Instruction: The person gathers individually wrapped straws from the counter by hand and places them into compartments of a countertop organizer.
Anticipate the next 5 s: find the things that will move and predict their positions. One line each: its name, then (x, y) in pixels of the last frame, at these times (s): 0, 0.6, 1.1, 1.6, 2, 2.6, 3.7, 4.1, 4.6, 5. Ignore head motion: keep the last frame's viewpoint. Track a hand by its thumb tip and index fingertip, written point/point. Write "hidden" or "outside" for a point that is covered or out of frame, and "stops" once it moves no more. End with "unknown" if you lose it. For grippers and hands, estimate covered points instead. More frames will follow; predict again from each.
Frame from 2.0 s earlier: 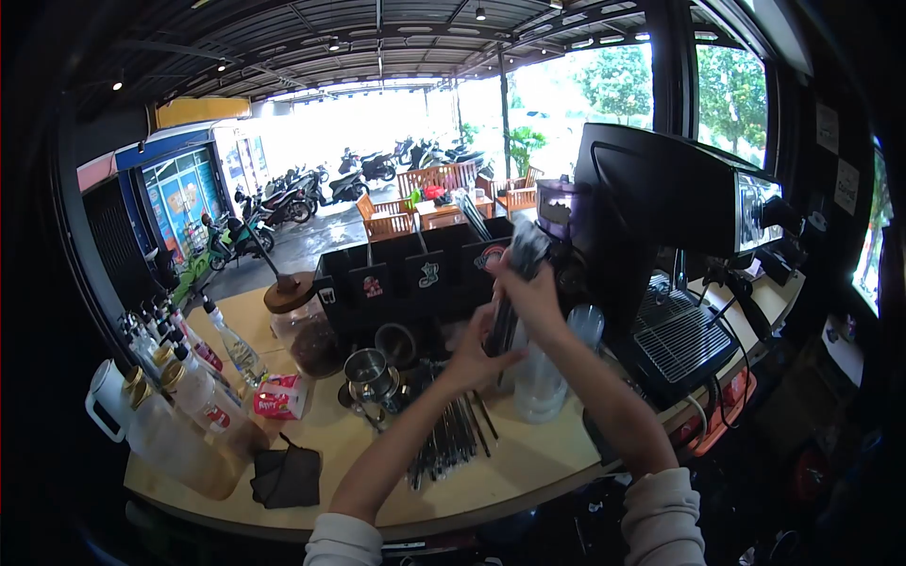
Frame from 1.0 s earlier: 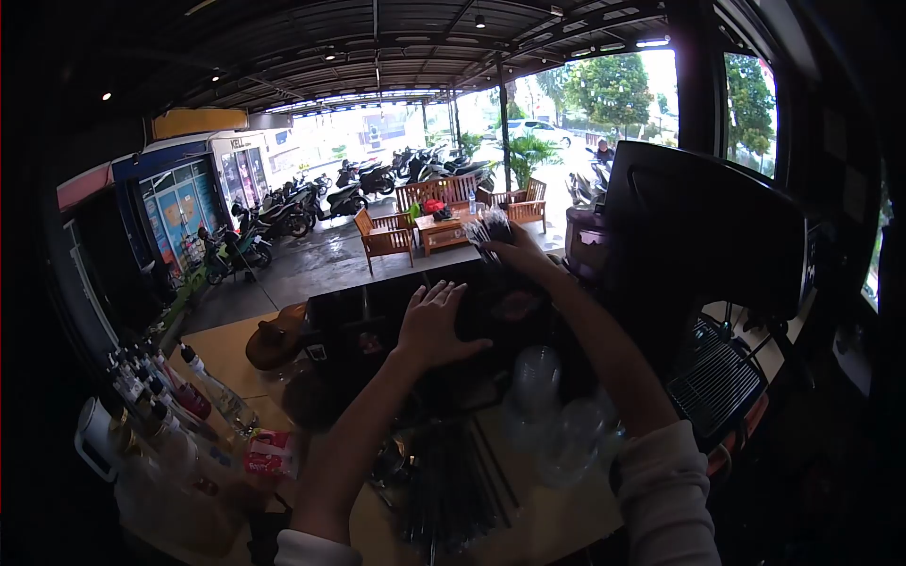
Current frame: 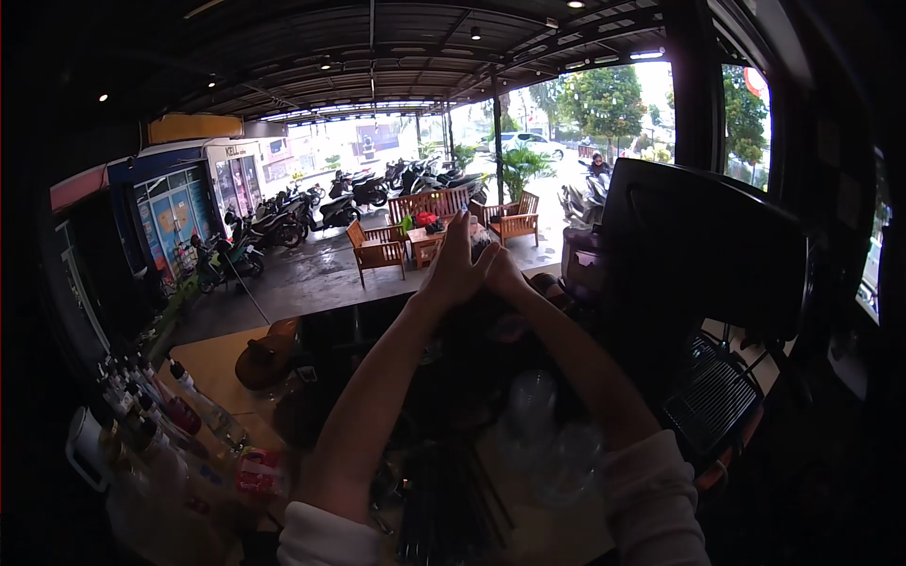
bundle of wrapped black straws: (484, 252) (487, 259) (487, 275) stops
bundle of wrapped black straws: hidden hidden hidden hidden (471, 500) (493, 500) (523, 503) (491, 485) (448, 521) (470, 548)
loose pile of wrapped black straws: (439, 502) (439, 502) (439, 502) (435, 494) (431, 503) (430, 512) outside stops
left hand: (496, 246)/(465, 212) (498, 267)/(471, 225) (454, 463)/(448, 422) (439, 532)/(437, 512) (448, 540)/(445, 522) (451, 543)/(448, 529) (562, 520)/(541, 491) (534, 504)/(522, 497) (491, 554)/(492, 550) outside
right hand: (464, 260)/(470, 246) (468, 293)/(497, 236) (473, 450)/(473, 412) (444, 515)/(457, 473) (471, 514)/(469, 478) (492, 511)/(499, 490) (495, 527)/(504, 501) (490, 541)/(493, 527) outside/(475, 552) (469, 560)/(473, 543)

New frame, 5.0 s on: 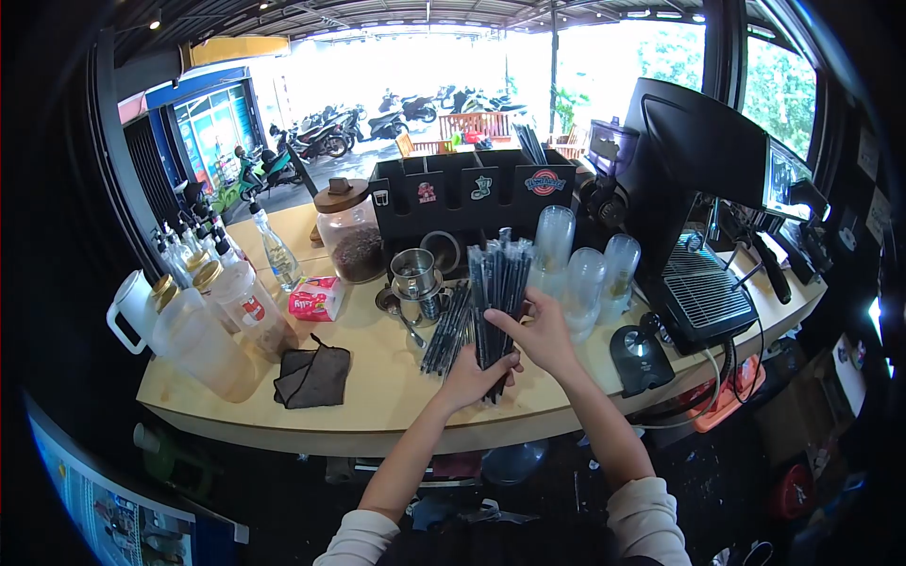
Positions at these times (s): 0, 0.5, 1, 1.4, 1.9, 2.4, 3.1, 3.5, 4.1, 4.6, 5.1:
bundle of wrapped black straws: (497, 311) (481, 310) (471, 310) (460, 309) (479, 305) (490, 298) (503, 296) (487, 297) (491, 305) (489, 305) (498, 309)
left hand: (512, 352)/(512, 355) (498, 348)/(500, 338) (491, 348)/(487, 336) (490, 344)/(490, 339) (500, 340)/(498, 332) (517, 333)/(511, 327) (520, 331)/(523, 329) (512, 327)/(517, 328) (515, 334)/(521, 334) (512, 333)/(517, 333) (519, 337)/(525, 339)
right hand: (496, 314)/(500, 305) (496, 312)/(493, 304) (495, 312)/(490, 310) (522, 282)/(521, 300) (507, 301)/(516, 302) (523, 295)/(528, 295) (522, 290)/(530, 294) (545, 277)/(543, 294) (520, 293)/(527, 288) (530, 288)/(537, 297) (524, 291)/(529, 289)

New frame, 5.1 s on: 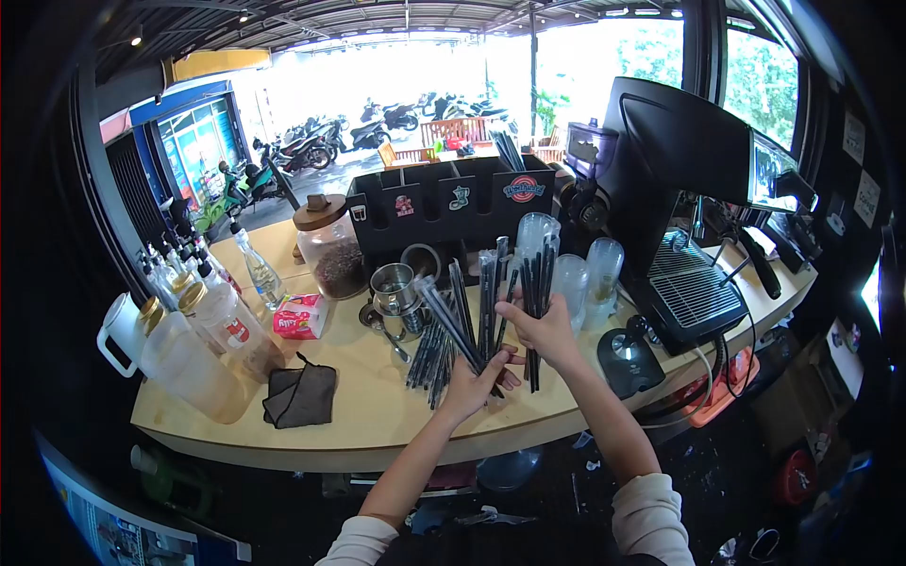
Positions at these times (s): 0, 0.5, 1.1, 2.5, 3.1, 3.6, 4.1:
bundle of wrapped black straws: (478, 323) (475, 322) (466, 314) (552, 297) (544, 297) (555, 300) (539, 300)
left hand: (502, 350)/(508, 351) (491, 345)/(502, 350) (487, 339)/(499, 343) (493, 333)/(508, 333) (502, 341)/(512, 342) (492, 339)/(505, 344) (499, 353)/(518, 365)
right hand: (502, 304)/(509, 301) (523, 285)/(524, 294) (527, 290)/(530, 288) (528, 298)/(528, 302) (511, 305)/(520, 302) (534, 285)/(536, 294) (507, 308)/(514, 303)

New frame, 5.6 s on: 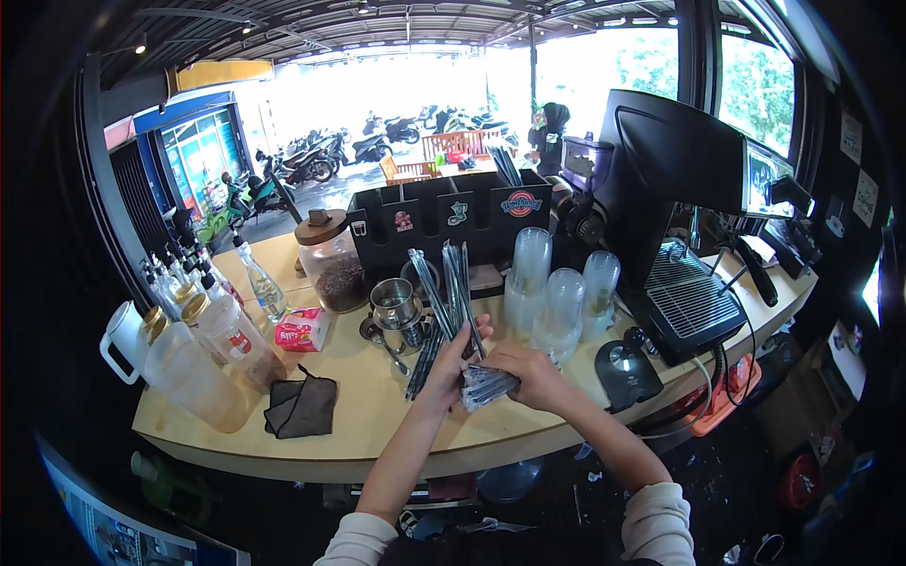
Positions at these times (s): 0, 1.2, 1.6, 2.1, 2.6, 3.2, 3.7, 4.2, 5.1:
bundle of wrapped black straws: (491, 381) (543, 307) (524, 311) (526, 313) (549, 305) (490, 370) (534, 325) (531, 316) (496, 365)
left hand: (463, 323)/(483, 321) (465, 341)/(485, 342) (482, 360)/(508, 371) (482, 354)/(507, 358) (459, 342)/(476, 339) (467, 331)/(486, 330) (490, 352)/(508, 355) (484, 354)/(503, 384) (476, 323)/(497, 325)
right hand: (504, 381)/(483, 360) (522, 295)/(521, 300) (490, 319)/(494, 309) (494, 317)/(501, 316) (514, 308)/(515, 305) (490, 378)/(481, 357) (512, 311)/(512, 314) (499, 327)/(506, 320) (504, 364)/(495, 343)

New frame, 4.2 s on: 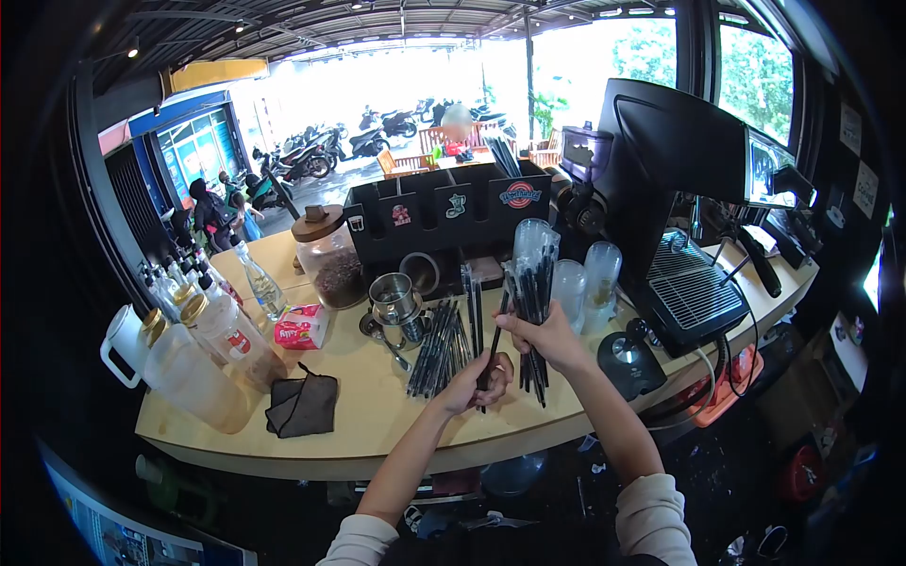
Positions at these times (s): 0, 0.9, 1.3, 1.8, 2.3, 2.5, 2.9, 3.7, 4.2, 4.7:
bundle of wrapped black straws: (532, 308) (498, 359) (538, 324) (536, 310) (526, 311) (517, 308) (510, 319) (495, 225) (521, 111) (509, 122)
left hand: (485, 348)/(505, 379) (476, 317)/(498, 318) (484, 318)/(499, 332) (539, 372)/(524, 338) (527, 349)/(520, 338) (531, 348)/(525, 348) (531, 348)/(523, 346) (517, 278)/(506, 276) (476, 180)/(462, 155) (506, 168)/(468, 137)
right hand: (500, 321)/(507, 313) (505, 359)/(496, 337) (509, 344)/(510, 329) (507, 313)/(516, 313) (498, 314)/(505, 314) (510, 281)/(523, 262) (495, 302)/(496, 272) (478, 210)/(490, 181) (499, 80)/(511, 87) (495, 114)/(502, 113)

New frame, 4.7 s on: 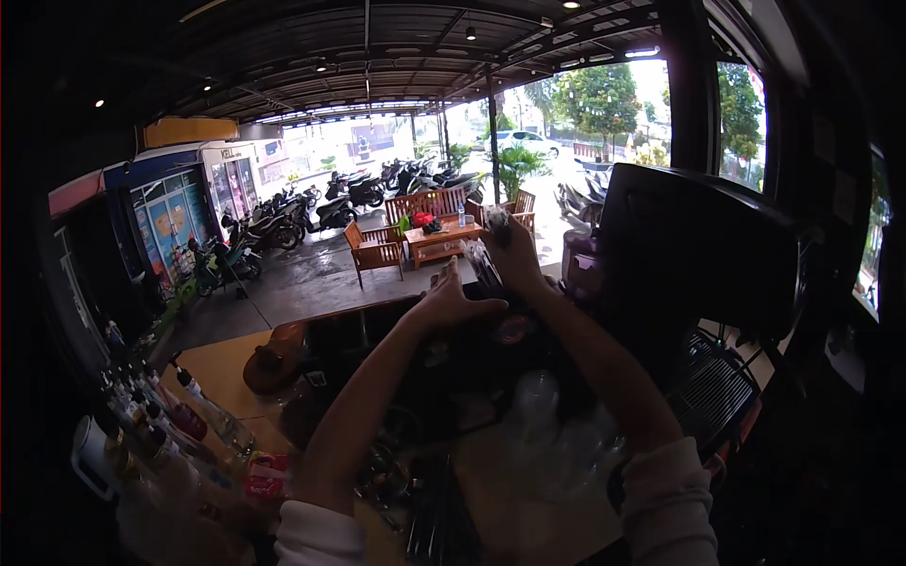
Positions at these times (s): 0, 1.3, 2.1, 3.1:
bundle of wrapped black straws: (500, 241) (492, 256) (507, 268) hidden
left hand: (499, 307)/(446, 257) (490, 220)/(477, 213) (516, 273)/(508, 222) (418, 533)/(421, 521)
right hand: (481, 231)/(489, 227) (478, 284)/(482, 261) (486, 312)/(513, 244) (437, 518)/(454, 476)

